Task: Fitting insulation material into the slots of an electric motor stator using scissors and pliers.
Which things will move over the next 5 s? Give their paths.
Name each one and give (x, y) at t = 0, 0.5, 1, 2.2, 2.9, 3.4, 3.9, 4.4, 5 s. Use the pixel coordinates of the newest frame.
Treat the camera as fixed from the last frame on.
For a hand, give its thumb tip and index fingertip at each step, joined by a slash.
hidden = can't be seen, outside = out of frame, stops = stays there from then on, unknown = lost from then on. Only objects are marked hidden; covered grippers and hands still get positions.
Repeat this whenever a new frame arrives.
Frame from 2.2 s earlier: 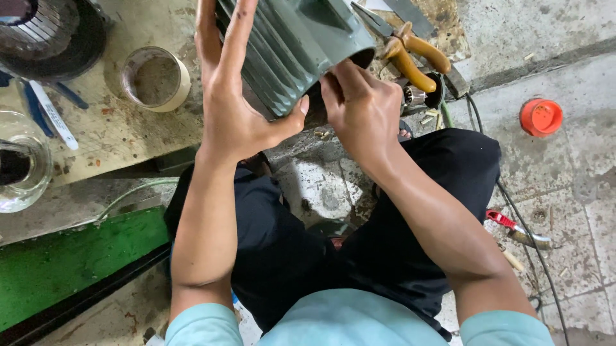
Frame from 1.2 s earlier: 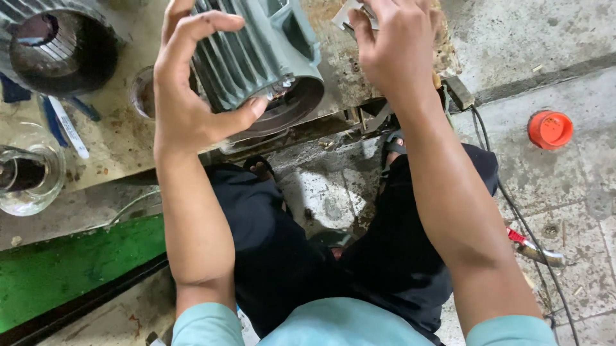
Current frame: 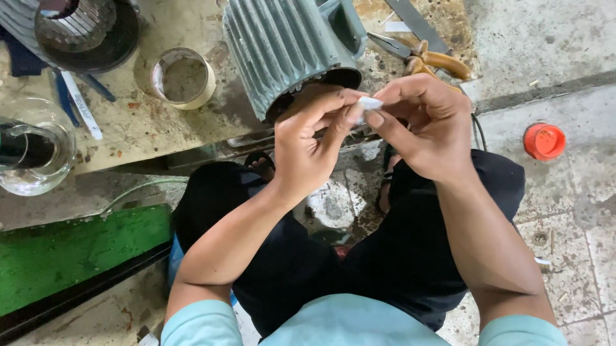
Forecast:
yellow-handled long-nose pliers: (418, 56) (418, 56) (418, 56) (418, 56) (435, 106) (403, 126) (393, 125) (439, 103) (435, 109)
small folded white insulation piece: (369, 104) (369, 117) (370, 107) (369, 94) (363, 98) (358, 96) (356, 95) (368, 105) (373, 108)
left hand: (359, 116)/(359, 97) (360, 117)/(363, 100) (363, 118)/(367, 99) (360, 106)/(363, 87) (358, 109)/(360, 86) (356, 108)/(353, 88) (354, 108)/(352, 86) (370, 122)/(352, 93) (364, 114)/(368, 94)
right hand: (371, 122)/(383, 103) (378, 122)/(374, 113) (372, 104)/(376, 107) (386, 73)/(425, 25) (396, 125)/(396, 85) (372, 147)/(365, 110) (367, 131)/(379, 88) (380, 127)/(388, 93) (385, 114)/(392, 113)

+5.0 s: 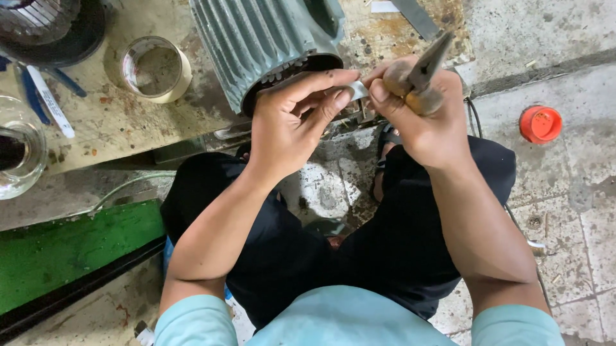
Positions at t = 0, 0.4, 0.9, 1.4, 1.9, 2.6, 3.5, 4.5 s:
yellow-handled long-nose pliers: (414, 85) (399, 105) (395, 104) (411, 84) (377, 110) (387, 118) (383, 112) (399, 32)
small folded white insulation piece: (357, 90) (354, 91) (352, 94) (359, 88) (358, 92) (357, 94) (345, 88) (363, 120)
left hand: (348, 98)/(352, 75) (349, 97)/(349, 85) (347, 99)/(348, 87) (350, 96)/(350, 78) (350, 93)/(353, 88) (354, 100)/(354, 83) (348, 96)/(347, 76) (354, 113)/(355, 82)
right hand: (370, 96)/(377, 95) (357, 104)/(364, 94) (360, 104)/(361, 89) (363, 96)/(368, 82) (365, 87)/(368, 85) (372, 139)/(364, 118) (362, 117)/(368, 94) (376, 116)/(375, 113)

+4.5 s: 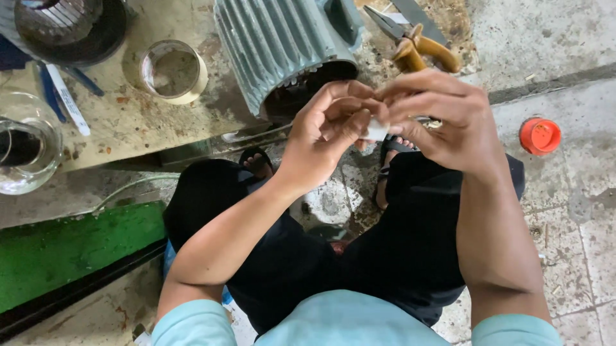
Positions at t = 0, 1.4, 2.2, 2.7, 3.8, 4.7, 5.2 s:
small folded white insulation piece: (376, 129) hidden (360, 98) hidden (352, 135) (348, 97) (335, 117)
left hand: (368, 122)/(370, 91) (376, 121)/(374, 108) (354, 110)/(347, 101) (353, 117)/(346, 101) (355, 141)/(352, 121) unknown
right hand: (388, 125)/(388, 122) (396, 118)/(381, 107) (359, 104)/(373, 92) (359, 109)/(365, 93) (355, 138)/(357, 123) (335, 108)/(345, 88) (335, 121)/(342, 103)

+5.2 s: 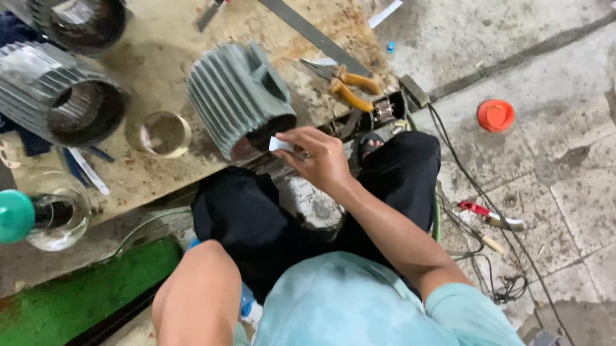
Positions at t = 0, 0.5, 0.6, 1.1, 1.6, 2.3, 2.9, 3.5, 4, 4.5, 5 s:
gray-green finned motor stator: (241, 101) (241, 101) (241, 101) (241, 101) (251, 105) (243, 123) (242, 104) (265, 105) (271, 107) (271, 107) (278, 98)
small folded white insulation piece: (280, 145) (296, 157) (299, 158) (295, 148) (308, 114) (291, 51) (339, 99) (343, 144) (309, 156) (304, 139) hidden
small flat white insulation piece: (236, 45) (236, 45) (236, 45) (236, 45) (236, 45) (236, 45) (320, 94) (333, 109) stops
right hand: (282, 147)/(282, 134) (293, 164)/(293, 147) (294, 165)/(295, 149) (295, 158)/(299, 144) (308, 124)/(308, 106) (285, 66)/(279, 45) (335, 107)/(319, 96) (339, 156)/(341, 132) (314, 163)/(311, 151) (308, 145)/(306, 136) (304, 132)/(299, 127)

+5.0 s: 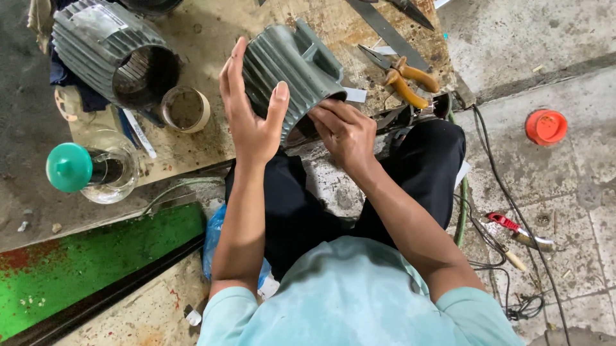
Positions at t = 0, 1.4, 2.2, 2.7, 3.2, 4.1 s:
left hand: (285, 86)/(246, 44) (241, 54)/(246, 42) (240, 60)/(244, 50) (239, 61)/(244, 49) (229, 61)/(236, 50) unknown
right hand: (318, 116)/(313, 111) (310, 119)/(307, 110) (316, 125)/(315, 111) (313, 121)/(315, 104) (316, 147)/(312, 111) (441, 72)/(438, 69)

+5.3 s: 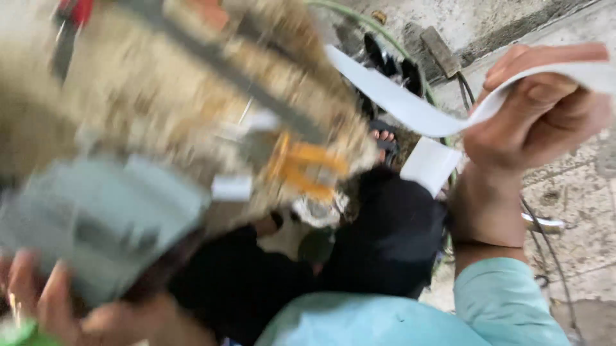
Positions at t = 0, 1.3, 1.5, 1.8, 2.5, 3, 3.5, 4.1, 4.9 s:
small flat white insulation piece: (232, 187) outside outside outside (377, 340) (369, 336) (362, 334) (381, 344) (312, 312)
long white insulation strip: (462, 123) outside outside outside outside outside outside outside outside
right hand: (548, 82)/(517, 66) outside outside outside (399, 345)/(394, 326) (393, 340)/(389, 322) outside/(385, 332) outside/(393, 335) outside

